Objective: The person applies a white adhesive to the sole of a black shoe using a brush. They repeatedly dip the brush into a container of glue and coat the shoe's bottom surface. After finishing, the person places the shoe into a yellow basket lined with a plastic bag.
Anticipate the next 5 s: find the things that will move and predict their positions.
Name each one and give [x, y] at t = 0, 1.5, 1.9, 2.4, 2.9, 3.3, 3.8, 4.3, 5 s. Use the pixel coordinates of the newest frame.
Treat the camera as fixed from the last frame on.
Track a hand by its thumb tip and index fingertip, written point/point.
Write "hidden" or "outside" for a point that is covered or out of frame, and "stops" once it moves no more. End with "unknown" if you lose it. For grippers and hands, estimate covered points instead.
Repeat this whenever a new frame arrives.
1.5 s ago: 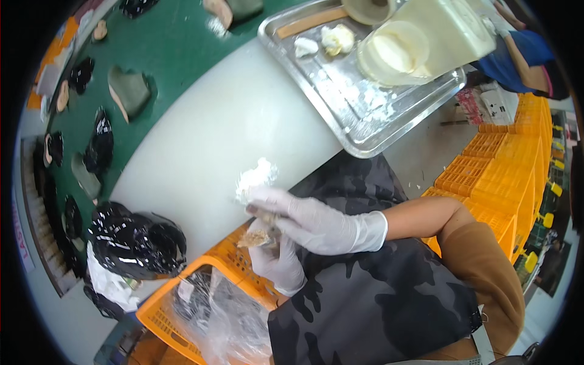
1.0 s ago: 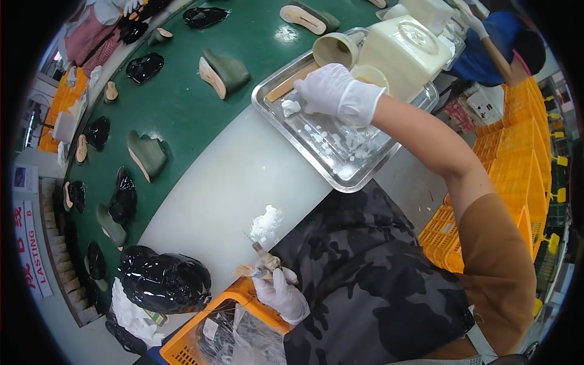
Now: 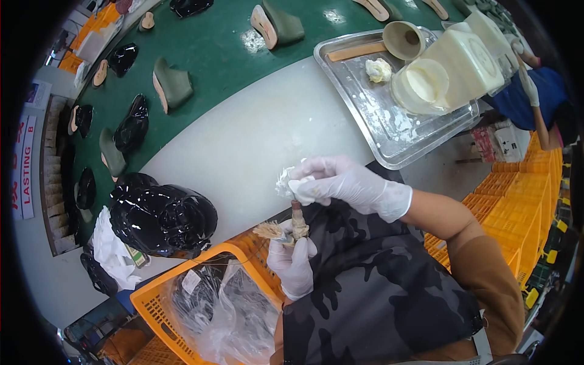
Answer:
wooden-handled glue brush: [284, 235] [254, 266] [270, 251] [268, 255] [266, 257] stops
small white cloth wad: [306, 190] [294, 177] [300, 179] [307, 181] [314, 184] [266, 187] [274, 186] [300, 184] [353, 125]
left hand: [302, 239]/[293, 222] [268, 259]/[259, 250] [281, 250]/[272, 241] [280, 251]/[272, 241] [278, 253]/[270, 243] stops
right hand: [302, 188]/[296, 187] [304, 176]/[298, 170] [291, 172]/[274, 166] [298, 195]/[282, 193] [329, 195]/[316, 192] [271, 186]/[262, 184] [274, 180]/[266, 181] [303, 182]/[297, 182] [361, 119]/[355, 114]

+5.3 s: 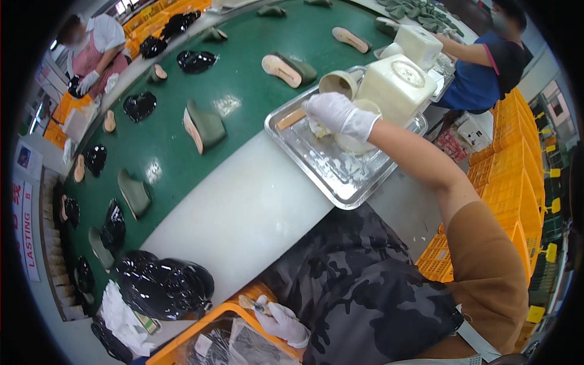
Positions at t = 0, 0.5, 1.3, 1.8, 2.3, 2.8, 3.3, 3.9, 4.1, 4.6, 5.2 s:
wooden-handled glue brush: [259, 307] [260, 301] [336, 188] [391, 139] [395, 137] [377, 120] [390, 113] [396, 135] [381, 145] [398, 124] [382, 119]
glossy black shoe upper: [172, 288] [172, 288] [172, 288] [173, 287] [178, 326] [305, 222] [329, 212] [353, 253] [352, 229] [339, 220] [329, 220]
left hand: [267, 303]/[262, 296] [272, 300]/[258, 290] [322, 224]/[327, 210] [198, 292]/[178, 287] [184, 344]/[158, 343] [288, 238]/[291, 225] [321, 217]/[323, 210] [334, 232]/[336, 216] [343, 221]/[342, 206] [333, 214]/[341, 212] [328, 218]/[326, 209]
right hand: [315, 113]/[315, 112] [328, 113]/[313, 102] [338, 206]/[336, 196] [396, 147]/[387, 137] [404, 139]/[403, 126] [373, 123]/[370, 115] [391, 110]/[388, 100] [386, 132]/[383, 116] [378, 148]/[371, 130] [384, 131]/[387, 118] [373, 125]/[376, 114]

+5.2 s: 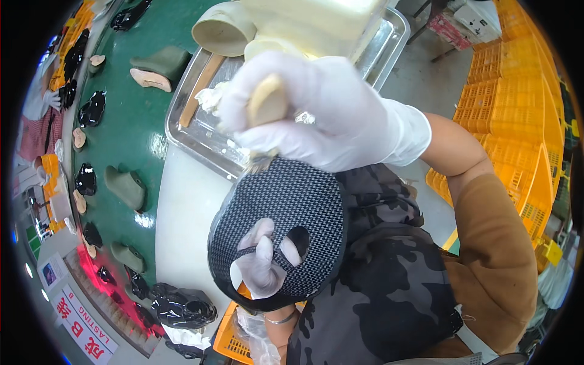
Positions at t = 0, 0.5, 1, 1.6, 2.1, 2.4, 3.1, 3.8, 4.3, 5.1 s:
wooden-handled glue brush: [266, 109] [334, 138] [323, 149] [308, 148] [284, 169] [297, 199] [318, 264] outside outside outside
glossy black shoe upper: [278, 228] [256, 222] [240, 226] [225, 236] [239, 241] [241, 244] [226, 282] [159, 227] [126, 242] [129, 274]
left hand: [269, 241]/[267, 223] [257, 248]/[238, 230] [249, 248]/[220, 238] [221, 253]/[213, 244] [211, 235]/[200, 226] [215, 257]/[203, 250] [217, 266]/[201, 260] [143, 249]/[127, 238] [118, 254]/[116, 250] outside
right hand: [249, 142]/[246, 111] [332, 130]/[324, 105] [320, 125]/[313, 106] [300, 124]/[296, 94] [270, 170]/[269, 138] [273, 213]/[277, 188] [308, 287]/[302, 247] unknown

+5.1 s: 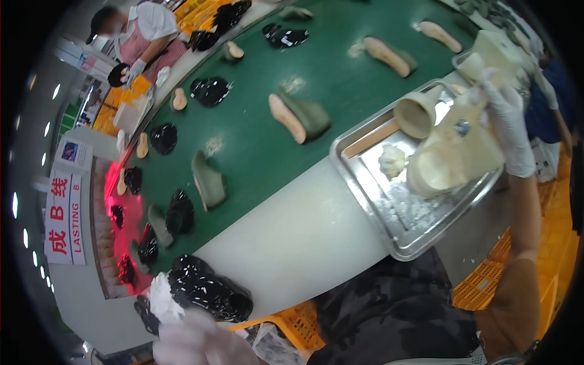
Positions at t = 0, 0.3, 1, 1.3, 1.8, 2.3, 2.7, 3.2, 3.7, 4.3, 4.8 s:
wooden-handled glue brush: [474, 112] [480, 108] [479, 106] [479, 105] [477, 107] [479, 110] [476, 109] [477, 101] [487, 102] [444, 192] [471, 191]
glossy black shoe upper: [214, 292] [214, 292] [214, 292] [214, 292] [214, 292] [220, 285] [220, 290] [216, 294] [246, 314] [324, 254] [379, 260]
left hand: [194, 339]/[188, 338] outside unknown

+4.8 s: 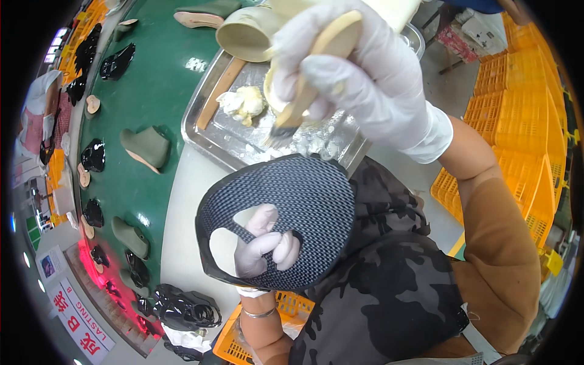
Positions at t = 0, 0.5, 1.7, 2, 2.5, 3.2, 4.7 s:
wooden-handled glue brush: [308, 84] [315, 128] [367, 103] [382, 76] [367, 106] [347, 85] [373, 159]
glossy black shoe upper: [278, 222] [301, 230] [284, 212] [291, 205] [269, 211] [246, 219] [254, 258]
left hand: [273, 242]/[273, 202] [295, 242]/[293, 234] [287, 230]/[279, 209] [291, 232]/[274, 201] [287, 230]/[269, 224] [262, 216]/[246, 202] [253, 223]/[217, 220]
right hand: [305, 73]/[293, 46] [293, 160]/[287, 139] [362, 103]/[355, 84] [378, 73]/[368, 47] [370, 93]/[360, 75] [346, 77]/[352, 38] [360, 183]/[362, 142]

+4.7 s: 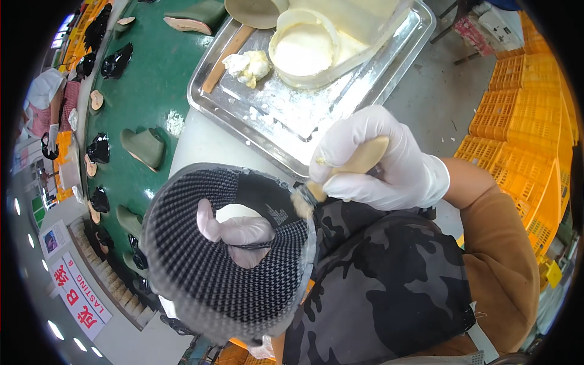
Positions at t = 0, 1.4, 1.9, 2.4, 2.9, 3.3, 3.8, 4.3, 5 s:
wooden-handled glue brush: [342, 173] outside outside [341, 34] [312, 62] [325, 53] [325, 138] [344, 95] [367, 123]
glossy black shoe upper: [230, 251] [136, 210] [134, 219] stops
glossy black shoe upper: [182, 280] [182, 280] [182, 280] [180, 292] [195, 232] [281, 194] [300, 209] [294, 206] [264, 201]
left hand: [233, 218]/[200, 215] [128, 227]/[120, 215] [186, 287]/[172, 285] [193, 308]/[182, 302] [204, 265]/[187, 241] [260, 211]/[278, 176] [279, 206]/[301, 176] [276, 223]/[287, 186] [261, 222]/[241, 188]
right hand: [327, 196]/[331, 155] outside unknown

